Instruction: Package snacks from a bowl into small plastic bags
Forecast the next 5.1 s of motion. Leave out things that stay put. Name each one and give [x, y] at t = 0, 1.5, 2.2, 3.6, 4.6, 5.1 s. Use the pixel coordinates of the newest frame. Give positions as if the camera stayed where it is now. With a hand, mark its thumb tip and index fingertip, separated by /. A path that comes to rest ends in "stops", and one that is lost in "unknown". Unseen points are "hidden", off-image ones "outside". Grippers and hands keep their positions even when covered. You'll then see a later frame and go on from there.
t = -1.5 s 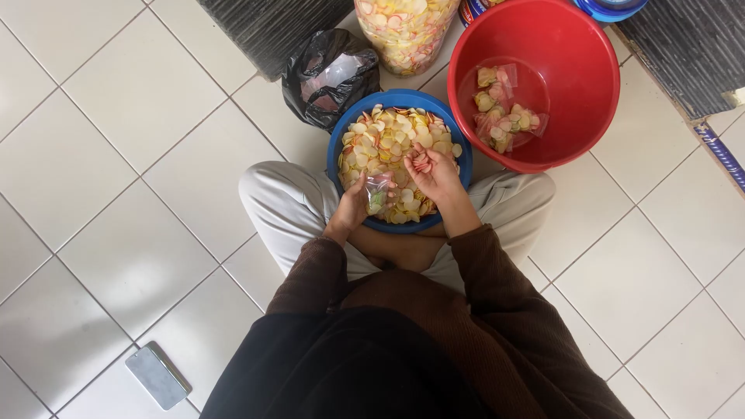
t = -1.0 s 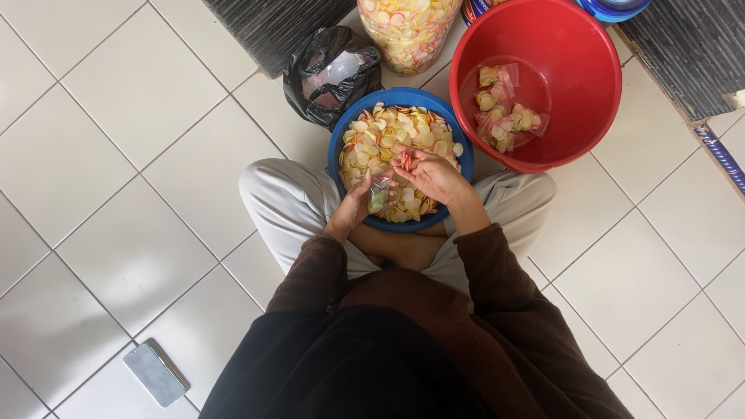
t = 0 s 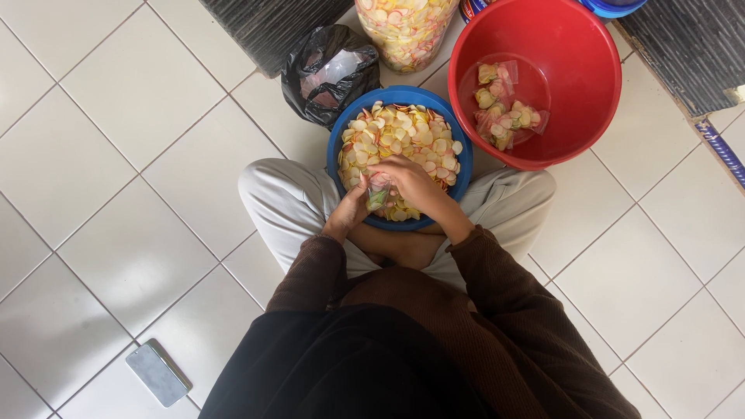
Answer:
small clear zip bag of crackers: [378, 197] [394, 199] [420, 208] [431, 214] [426, 199] [428, 192]
left hand: [368, 169]/[389, 175] [382, 164]/[401, 182] [384, 175]/[416, 145] [392, 173]/[393, 173] [400, 182]/[394, 168] [396, 182]/[390, 166]
right hand: [382, 176]/[368, 171] [391, 181]/[387, 167] [415, 182]/[427, 156] [415, 173]/[414, 177] [424, 161]/[422, 166] [433, 157]/[422, 165]

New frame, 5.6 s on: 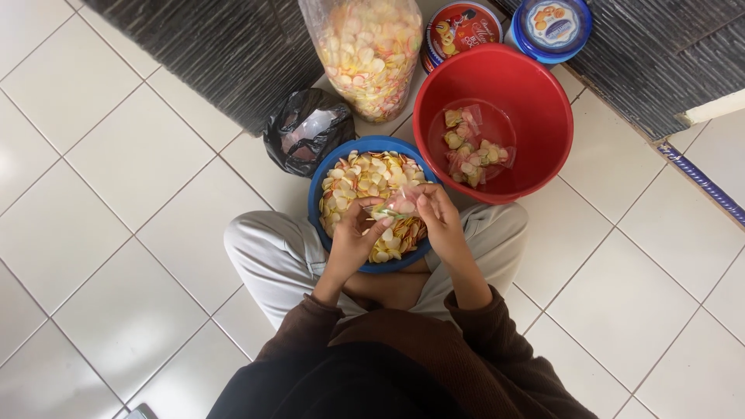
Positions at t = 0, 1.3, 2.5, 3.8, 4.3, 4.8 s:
small clear zip bag of crackers: [399, 205] [499, 136] stops
stack of empty clear zip bags: hidden hidden [335, 136] [374, 168] [369, 175] [366, 177]
small clear zip bag of pale crackers: hidden hidden hidden hidden [391, 194] [389, 257]
left hand: [389, 221]/[381, 201] [344, 163]/[333, 144] [334, 150]/[325, 149] [356, 185]/[352, 171] [366, 198]/[372, 201] [389, 251]/[387, 247]
right hand: [422, 194]/[412, 194] [367, 150]/[378, 133] [346, 138]/[339, 124] [406, 159]/[406, 154] [415, 199]/[413, 192] [397, 251]/[393, 241]

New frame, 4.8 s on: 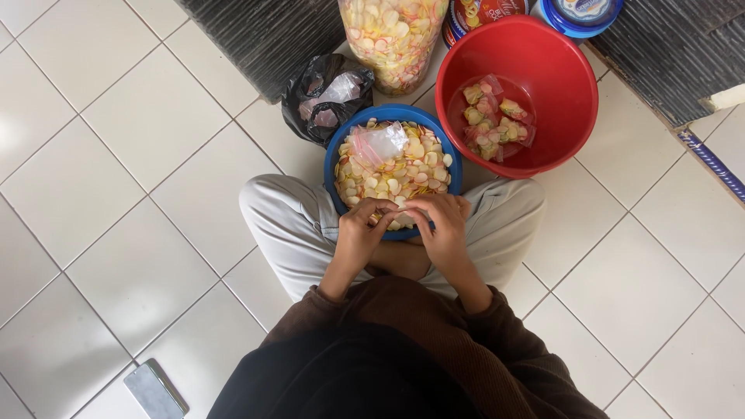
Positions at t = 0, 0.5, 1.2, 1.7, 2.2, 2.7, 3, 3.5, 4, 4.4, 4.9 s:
small clear zip bag of pale crackers: [399, 216] [389, 260] [381, 244] [396, 235] [389, 251] [378, 231] [337, 188] [361, 190] [370, 196] stops
small bunch of pale round crackers: hidden hidden hidden hidden hidden hidden hidden [404, 187] [385, 188] [380, 187] [375, 185]
left hand: [400, 212]/[398, 208] [391, 226]/[401, 223] [391, 233]/[391, 231] [396, 221]/[413, 211] [402, 228]/[415, 215] [389, 211]/[396, 198] [347, 192]/[330, 168] [369, 193]/[351, 171] [386, 204]/[365, 180] stops
right hand: [408, 210]/[404, 199] [400, 229]/[394, 230] [394, 240]/[402, 236] [400, 229]/[407, 230] [400, 244]/[394, 227] [396, 207]/[395, 200] [364, 204]/[365, 178] [397, 179]/[397, 174] [385, 179]/[388, 175] [385, 179]/[385, 175] [381, 180]/[380, 177]

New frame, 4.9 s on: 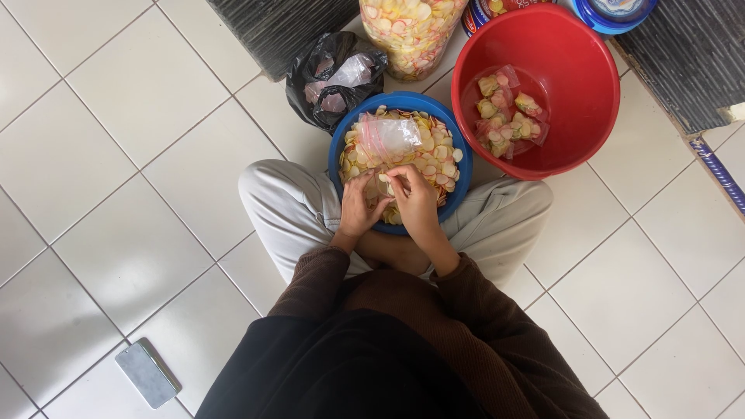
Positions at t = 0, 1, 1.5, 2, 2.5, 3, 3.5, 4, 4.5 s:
small clear zip bag of pale crackers: [375, 189] [372, 190] [345, 174] [363, 177] [374, 182] [376, 183] stops
small bunch of pale round crackers: hidden hidden hidden hidden [416, 185] [415, 181] [407, 182] [403, 182] [399, 182]
left hand: [392, 197]/[372, 171] [387, 195]/[367, 172] [353, 176]/[326, 162] [373, 180]/[345, 161] [384, 190]/[363, 168] [386, 190]/[366, 168] stops
right hand: [390, 173]/[390, 171] [378, 176]/[376, 171] [385, 190]/[384, 171] [384, 190]/[382, 167] [416, 172]/[407, 170] [412, 181]/[408, 166] [404, 182]/[406, 185] [403, 182]/[398, 171] [397, 182]/[400, 182]

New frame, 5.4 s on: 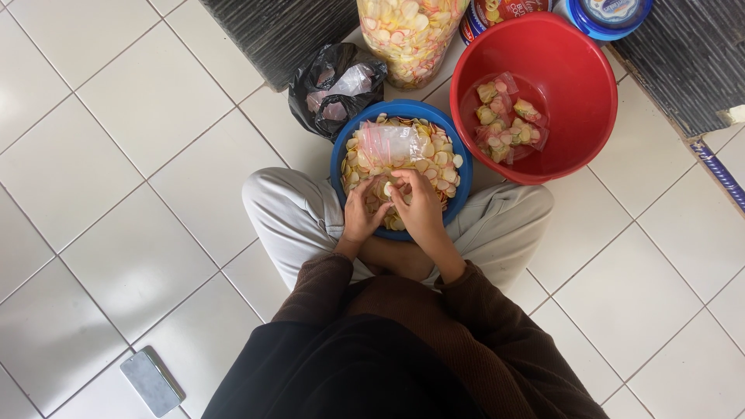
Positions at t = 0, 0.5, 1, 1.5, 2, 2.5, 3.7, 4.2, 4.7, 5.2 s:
small clear zip bag of pale crackers: [378, 193] [365, 184] [358, 188] [374, 177] [367, 179] [368, 183] [389, 194] [395, 183] [392, 176] [386, 188]
left hand: [392, 200]/[372, 178] [348, 170]/[349, 154] [332, 166]/[364, 158] [347, 157]/[381, 145] [340, 159]/[372, 143] [341, 159]/[376, 143] [393, 221]/[396, 162] [403, 209]/[401, 165] [389, 190]/[379, 159] [384, 196]/[374, 159]
right hand: [391, 187]/[395, 174] [395, 221]/[391, 200] [407, 193]/[404, 191] [395, 209]/[379, 198] [398, 213]/[376, 203] [403, 211]/[384, 198] [392, 192]/[404, 195] [405, 180]/[413, 179] [396, 186]/[412, 181] [392, 195]/[410, 200]

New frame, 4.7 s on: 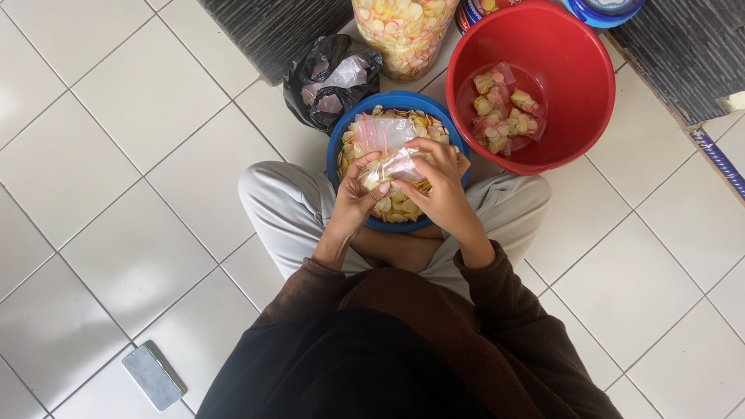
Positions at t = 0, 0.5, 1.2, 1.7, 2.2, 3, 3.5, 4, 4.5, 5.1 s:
small clear zip bag of pale crackers: [390, 170] [384, 181] [375, 258] [325, 208] [320, 196] [323, 196] stops
left hand: [387, 184]/[377, 153] [382, 190]/[372, 153] [372, 233]/[401, 252] [307, 193]/[342, 190] [298, 185]/[334, 181] [303, 183]/[338, 180] [306, 182]/[342, 180] stops
right hand: [394, 179]/[410, 174] [389, 188]/[408, 194] [380, 257]/[384, 261] [404, 217]/[409, 189] [391, 169]/[400, 144] [395, 181]/[389, 164] [428, 156]/[416, 150] [424, 169]/[426, 157] [394, 186]/[394, 187] [391, 186]/[398, 179]

